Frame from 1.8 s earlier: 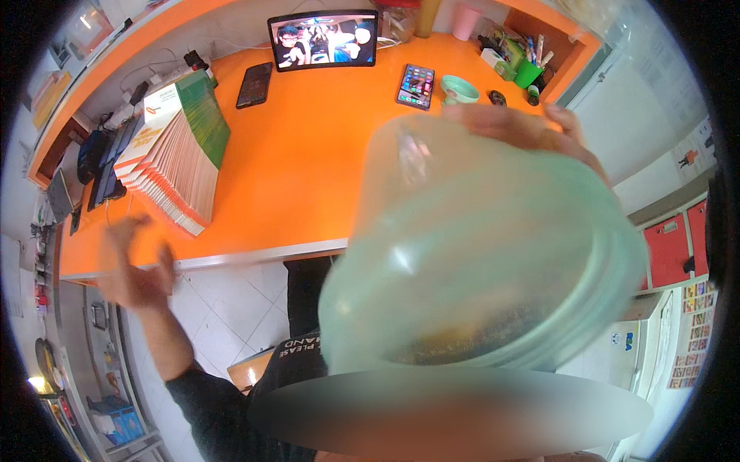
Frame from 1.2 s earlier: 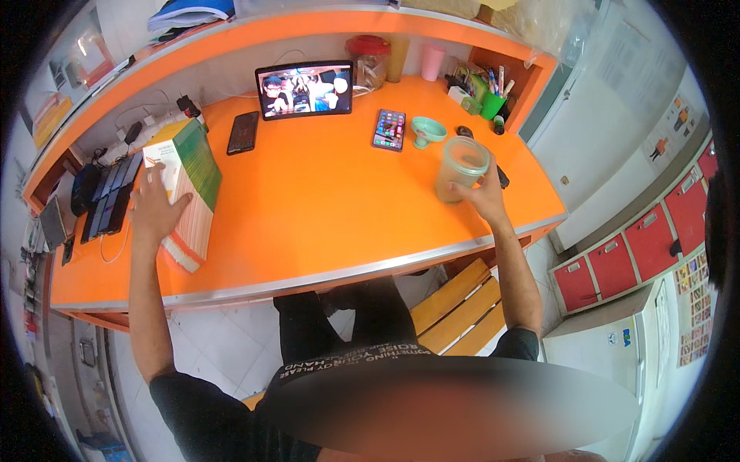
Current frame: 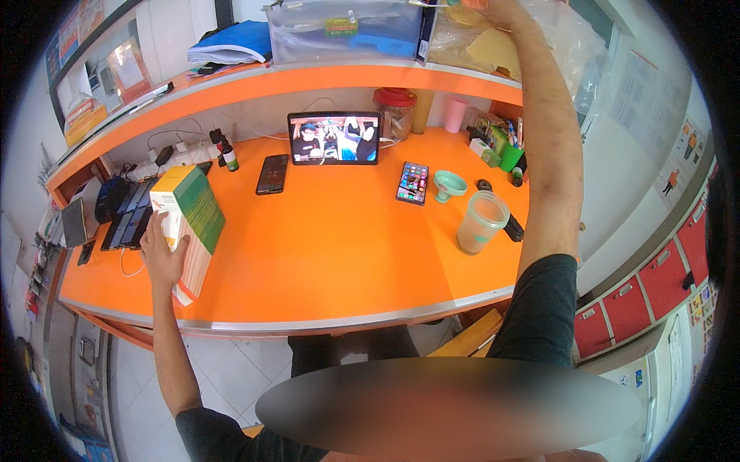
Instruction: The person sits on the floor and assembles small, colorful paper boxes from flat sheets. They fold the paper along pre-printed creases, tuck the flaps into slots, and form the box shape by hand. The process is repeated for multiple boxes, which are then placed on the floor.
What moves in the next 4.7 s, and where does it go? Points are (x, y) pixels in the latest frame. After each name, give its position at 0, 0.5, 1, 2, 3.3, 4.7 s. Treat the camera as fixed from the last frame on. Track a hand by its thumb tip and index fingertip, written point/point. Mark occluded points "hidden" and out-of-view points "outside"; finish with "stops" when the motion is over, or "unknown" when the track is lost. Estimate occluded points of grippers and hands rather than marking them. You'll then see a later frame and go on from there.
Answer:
stack of paper boxes with green and orange flaps: (468, 5) hidden hidden hidden (555, 170) (458, 131)
right hand: (474, 7)/outside outside outside outside (567, 224)/(573, 214) (464, 174)/(454, 148)

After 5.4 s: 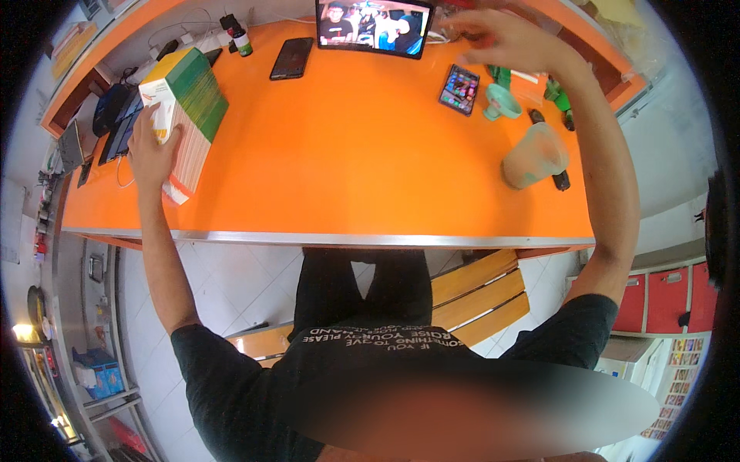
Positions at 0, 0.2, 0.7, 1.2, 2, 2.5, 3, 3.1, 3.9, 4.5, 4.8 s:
clear jar with red lid: (449, 14) (449, 14) outside outside (266, 9) (266, 7) (272, 5) stops
tall tan tumbler: (476, 18) (476, 18) (476, 18) (476, 18) (476, 18) (476, 18) (478, 21) (477, 23) outside (299, 4) outside
left hand: (175, 126)/(155, 104) (175, 123)/(155, 101) (174, 140)/(156, 111) (173, 140)/(154, 113) (175, 141)/(157, 111) (172, 138)/(154, 110) (173, 132)/(154, 110) (171, 133)/(152, 111) (172, 135)/(156, 107) (171, 139)/(154, 111) (175, 130)/(158, 104)
right hand: (466, 57)/(444, 26) (393, 8)/outside (442, 9)/(450, 4) outside outside outside (480, 7)/(502, 5) (476, 10)/(498, 8) outside outside outside

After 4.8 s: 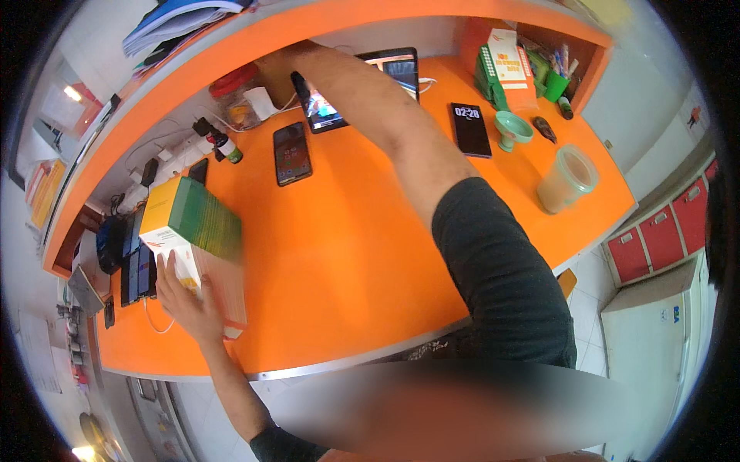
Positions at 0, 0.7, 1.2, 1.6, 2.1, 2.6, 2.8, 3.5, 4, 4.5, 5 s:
stack of paper boxes with green and orange flaps: (499, 65) (495, 61) (484, 59) (472, 52) (471, 58) (463, 54) (468, 57) (466, 58) (477, 55) (487, 54) (487, 54)
left hand: (202, 274)/(171, 252) (204, 269)/(172, 247) (200, 263)/(171, 244) (194, 277)/(166, 256) (192, 282)/(165, 263) (192, 278)/(164, 258) (191, 282)/(163, 261) (192, 282)/(164, 263) (196, 277)/(166, 260) (183, 273)/(165, 252) (191, 285)/(189, 268)
right hand: (240, 77)/(244, 33) (483, 39)/(521, 24) (459, 38)/(476, 18) (433, 32)/(463, 16) (431, 29)/(465, 21) (443, 31)/(472, 14) (445, 29)/(477, 15) (446, 29)/(474, 13) (451, 27)/(475, 19) (476, 16)/(490, 20) (368, 111)/(354, 117)

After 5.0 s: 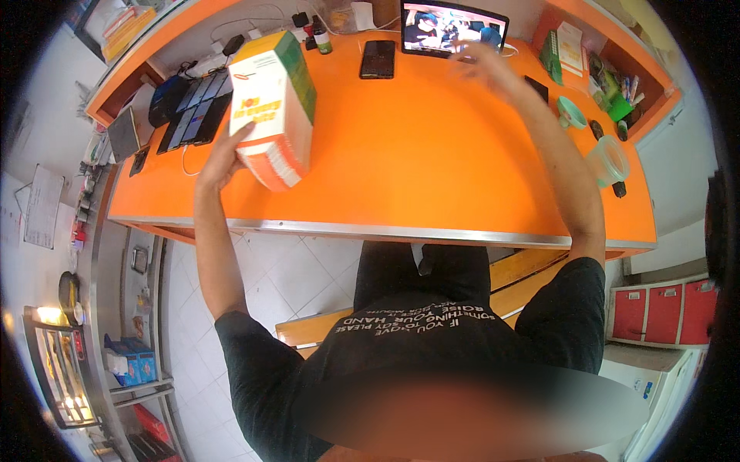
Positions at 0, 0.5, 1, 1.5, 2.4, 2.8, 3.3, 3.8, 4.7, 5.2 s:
thick stack of folded paper boxes with yellow ends: (273, 106) (322, 129) (467, 131) (568, 82) (532, 43) (534, 44) (536, 41) (535, 43) (533, 29) (533, 29)
black smartphone: (377, 59) (377, 59) (377, 59) (377, 59) (377, 59) (377, 59) (377, 59) (377, 59) (375, 59) (255, 133)
left hand: (251, 122)/(251, 115) (332, 172)/(310, 161) (448, 210)/(440, 149) (431, 262)/(448, 216) (423, 261)/(433, 228) (423, 256)/(431, 225) (421, 255)/(427, 228) (432, 255)/(437, 225) (387, 79)/(351, 52) (251, 163)/(226, 127)
right hand: (462, 45)/(448, 48) (351, 139)/(365, 127) (501, 154)/(476, 145) (585, 97)/(573, 85) (545, 36)/(537, 38) (531, 25)/(556, 29) (531, 37)/(550, 32) (524, 13)/(528, 13) (517, 9)/outside (509, 20)/(515, 20)

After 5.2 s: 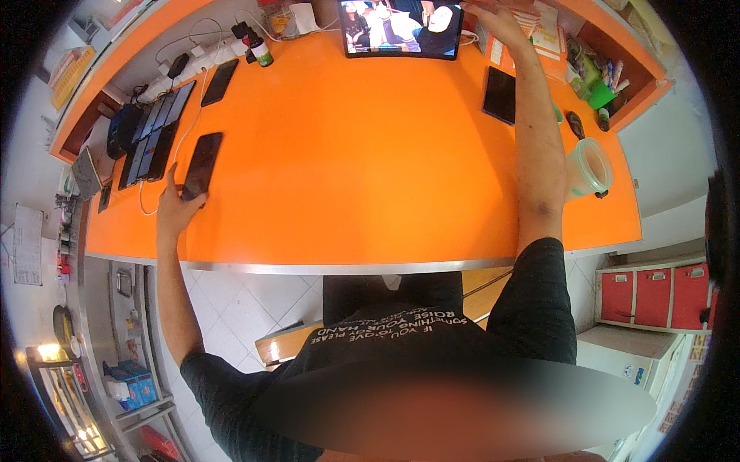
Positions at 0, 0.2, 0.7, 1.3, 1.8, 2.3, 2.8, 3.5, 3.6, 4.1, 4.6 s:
black smartphone: (202, 165) (185, 168) stops
black tablet playing a video: (401, 28) (401, 28) (401, 28) (399, 26) (367, 31) (308, 45) (295, 49) stops
left hand: (202, 197)/(174, 162) (190, 191)/(162, 164) (319, 48)/(302, 32) (360, 26)/(359, 20) (327, 35)/(326, 29) (271, 58)/(271, 52) (258, 63)/(259, 57) (255, 65)/(255, 61) (257, 65)/(257, 61) (258, 63)/(257, 57) (251, 59)/(246, 54)
right hand: (468, 6)/(476, 4) (461, 6)/outside outside outside outside (313, 4)/outside (323, 4)/outside (352, 32)/(362, 34) (346, 32)/(356, 32) (360, 21)/(370, 19) (384, 24)/(381, 17)

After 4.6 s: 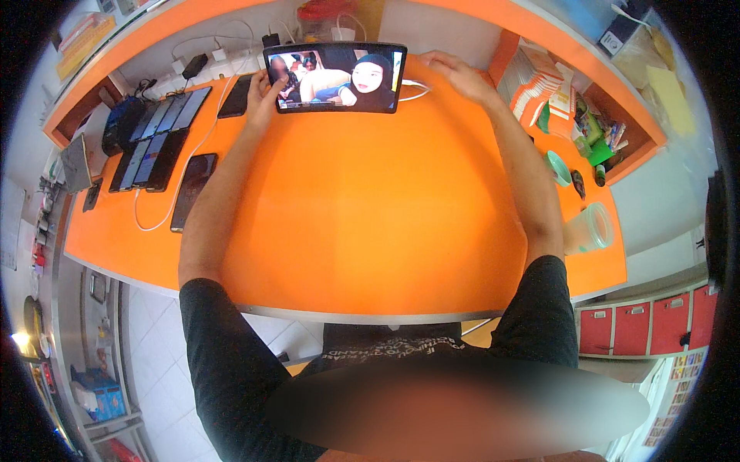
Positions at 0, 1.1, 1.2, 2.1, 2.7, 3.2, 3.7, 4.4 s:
thin white stick: (630, 16) hidden hidden hidden hidden (617, 30) (610, 38) (613, 56)
yellow paper sheets: (668, 99) (668, 99) (668, 99) (668, 99) (668, 99) (668, 99) (648, 94) (643, 86)
left hand: (283, 77)/(275, 70) (314, 106)/(294, 71) (313, 106)/(293, 71) (300, 83)/(274, 68) (288, 86)/(268, 72) (282, 86)/(267, 75) (280, 86)/(266, 75) (274, 85)/(264, 75)
right hand: (426, 69)/(421, 61) (425, 87)/(418, 72) (423, 87)/(416, 71) (429, 99)/(432, 68) unknown

